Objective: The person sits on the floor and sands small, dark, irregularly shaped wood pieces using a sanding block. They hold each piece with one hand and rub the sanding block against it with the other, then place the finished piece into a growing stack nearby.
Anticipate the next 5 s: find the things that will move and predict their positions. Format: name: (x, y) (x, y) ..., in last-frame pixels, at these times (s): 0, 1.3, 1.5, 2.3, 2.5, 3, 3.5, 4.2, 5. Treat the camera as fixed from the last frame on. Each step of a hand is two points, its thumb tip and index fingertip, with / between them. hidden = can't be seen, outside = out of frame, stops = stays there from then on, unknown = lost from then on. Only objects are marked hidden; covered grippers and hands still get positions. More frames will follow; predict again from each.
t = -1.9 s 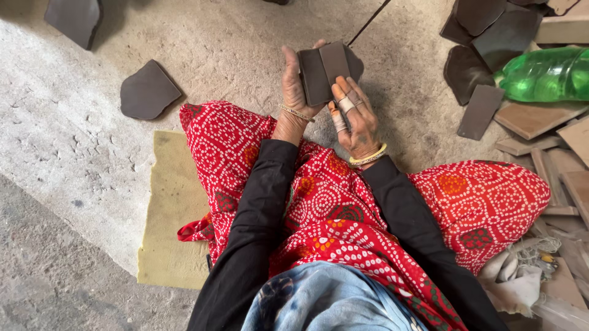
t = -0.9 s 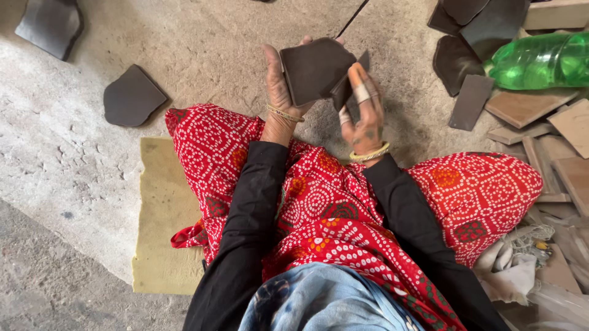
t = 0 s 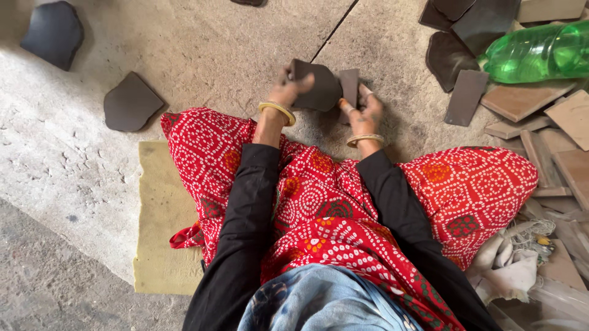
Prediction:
dark shield-shaped wood piece: (317, 87) (334, 94) (347, 88) (348, 75) (338, 83) (326, 99) (338, 87) (324, 105) (327, 110)
rectangular sanding block: (349, 90) (334, 81) (353, 72) (387, 78) (376, 80) (336, 83) (360, 70) (336, 90) (330, 72)
left hand: (311, 79)/(299, 65) (337, 98)/(334, 81) (347, 95)/(347, 75) (353, 83)/(347, 62) (338, 93)/(336, 77) (324, 106)/(324, 94) (334, 94)/(334, 81) (326, 117)/(324, 89) (330, 125)/(326, 97)
right hand: (342, 99)/(358, 80) (361, 108)/(354, 82) (367, 105)/(360, 74) (392, 88)/(393, 68) (380, 99)/(377, 87) (361, 103)/(352, 74) (366, 95)/(366, 82) (332, 91)/(336, 80) (322, 84)/(340, 70)

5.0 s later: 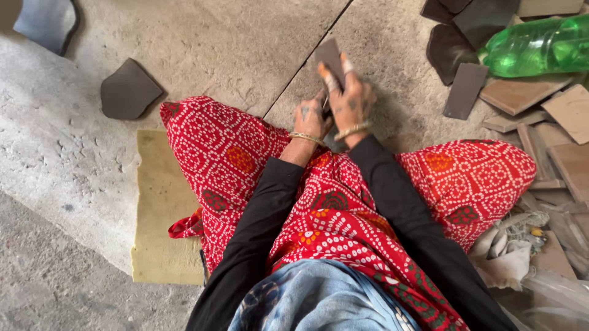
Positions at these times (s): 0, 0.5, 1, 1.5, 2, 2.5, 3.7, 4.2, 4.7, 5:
rectangular sanding block: (330, 63) (349, 60) (320, 76) (328, 64) (330, 67) (355, 54) (337, 72) (328, 70) (341, 63) (345, 59)
left hand: (329, 118)/(325, 90) (325, 114)/(325, 80) (336, 109)/(335, 104) (329, 115)/(330, 91) (332, 124)/(326, 86) (327, 125)/(325, 84) (333, 127)/(325, 82) (333, 121)/(329, 78) (327, 127)/(333, 84) (327, 127)/(337, 86)
right hand: (322, 76)/(341, 62) (338, 62)/(353, 49) (320, 89)/(337, 67) (330, 76)/(344, 60) (332, 74)/(332, 58) (350, 68)/(363, 55) (337, 82)/(345, 79) (333, 66)/(333, 66) (340, 62)/(343, 62) (344, 60)/(345, 62)

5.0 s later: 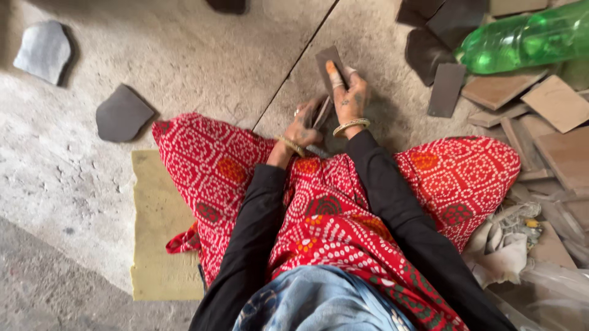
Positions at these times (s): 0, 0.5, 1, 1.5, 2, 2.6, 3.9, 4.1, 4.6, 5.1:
dark shield-shaped wood piece: (321, 112) (319, 118) (320, 109) (326, 114) (317, 114) (317, 122) (311, 118) (311, 109) (306, 128) (315, 125)
rectangular sanding block: (330, 69) (325, 70) (340, 80) (320, 79) (306, 81) (302, 95) (309, 79) (328, 70) (304, 92) (314, 85)
left hand: (319, 136)/(326, 95) (320, 133)/(322, 100) (329, 130)/(326, 91) (323, 127)/(323, 94) (317, 128)/(314, 97) (311, 140)/(306, 105) (311, 124)/(312, 100) (316, 114)/(316, 90) (324, 146)/(318, 111) (317, 146)/(313, 111)
right hand: (329, 70)/(331, 72) (326, 80)/(335, 70) (349, 82)/(350, 80) (330, 77)/(330, 81) (316, 74)/(317, 85) (310, 87)/(316, 102) (320, 83)/(325, 81) (330, 79)/(334, 77) (313, 102)/(312, 94) (322, 91)/(322, 91)

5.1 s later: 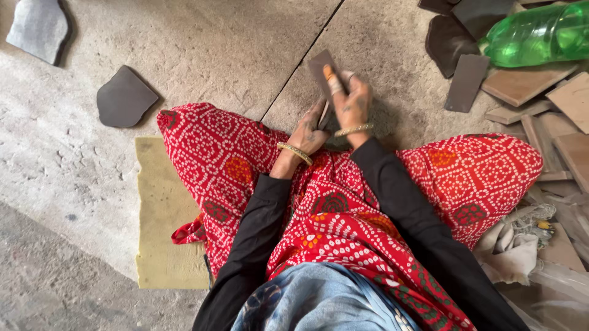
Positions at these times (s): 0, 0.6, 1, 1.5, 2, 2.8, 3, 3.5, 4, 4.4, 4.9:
dark shield-shaped wood piece: (323, 114) (322, 105) (322, 111) (324, 117) (327, 108) (322, 96) (322, 94) (323, 101) (323, 98) (293, 79) (191, 61)
rectangular sanding block: (324, 72) (341, 59) (314, 86) (316, 85) (323, 67) (342, 69) (343, 99) (336, 94) (358, 91) (354, 89) (364, 85)
left hand: (324, 136)/(322, 99) (324, 129)/(324, 93) (324, 125)/(324, 104) (328, 125)/(325, 105) (326, 124)/(323, 88) (321, 108)/(317, 68) (313, 118)/(320, 67) (319, 118)/(323, 69) (322, 113)/(319, 62) (240, 75)/(288, 34) (170, 27)/(152, 15)
right hand: (332, 78)/(333, 78) (345, 68)/(349, 66) (323, 93)/(329, 89) (323, 84)/(331, 78) (338, 69)/(345, 56) (344, 78)/(345, 75) (338, 104)/(344, 90) (354, 112)/(340, 89) (364, 101)/(360, 84) (349, 98)/(356, 85) (358, 89)/(365, 73)

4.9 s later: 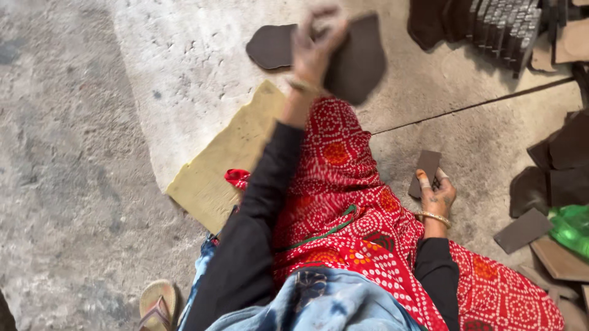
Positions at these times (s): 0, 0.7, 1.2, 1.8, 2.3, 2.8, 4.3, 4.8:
dark shield-shaped wood piece: (355, 61) (284, 49) (287, 45) (286, 30) (275, 27) stops
rectangular sanding block: (425, 172) (426, 177) (422, 176) (408, 174) (388, 169) (385, 162) (421, 164) (409, 169)
dark shield-shaped wood piece: (426, 24) (426, 24) (426, 24) (426, 24) (428, 10) (409, 50) (424, 129) (424, 134)
left hand: (344, 25)/(338, 8) (285, 76)/(286, 14) (268, 76)/(289, 25) (261, 58)/(281, 2) (398, 55)/outside (379, 94)/(373, 45) (389, 134)/(416, 104) (398, 156)/(401, 154)
right hand: (419, 172)/(431, 164) (421, 178)/(432, 172) (415, 176)/(425, 171) (402, 174)/(412, 169) (383, 172)/(389, 165) (382, 165)/(390, 158) (417, 170)/(426, 163) (413, 176)/(414, 166)

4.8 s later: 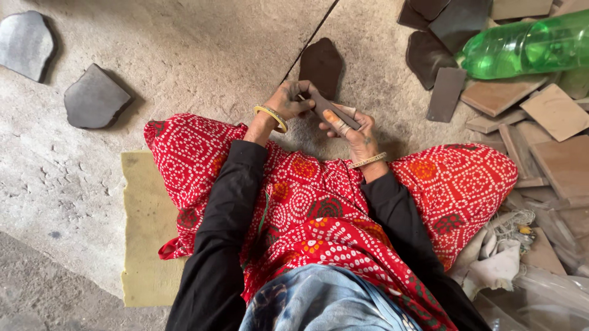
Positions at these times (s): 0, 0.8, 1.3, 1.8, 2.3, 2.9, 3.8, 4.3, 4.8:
rectangular sanding block: (329, 109) (328, 69) (327, 59) (307, 83) (319, 51) (338, 72) (309, 88) (351, 79) (333, 93)
dark shield-shaped wood piece: (320, 68) (316, 71) (314, 63) (316, 62) (316, 62) (320, 66) (328, 70) (331, 53) (317, 65)
left hand: (315, 103)/(316, 100) (298, 106)/(301, 69) (293, 103)/(294, 67) (271, 60)/(269, 47) (284, 64)/(280, 55) (310, 106)/(302, 83) (306, 110)/(299, 103) (317, 104)/(306, 88) (305, 96)/(288, 68)
right hand: (330, 117)/(328, 105) (318, 83)/(327, 59) (320, 88)/(316, 67) (311, 103)/(306, 76) (317, 81)/(318, 59) (323, 94)/(339, 73) (317, 109)/(311, 81) (347, 87)/(351, 75) (330, 111)/(336, 93)

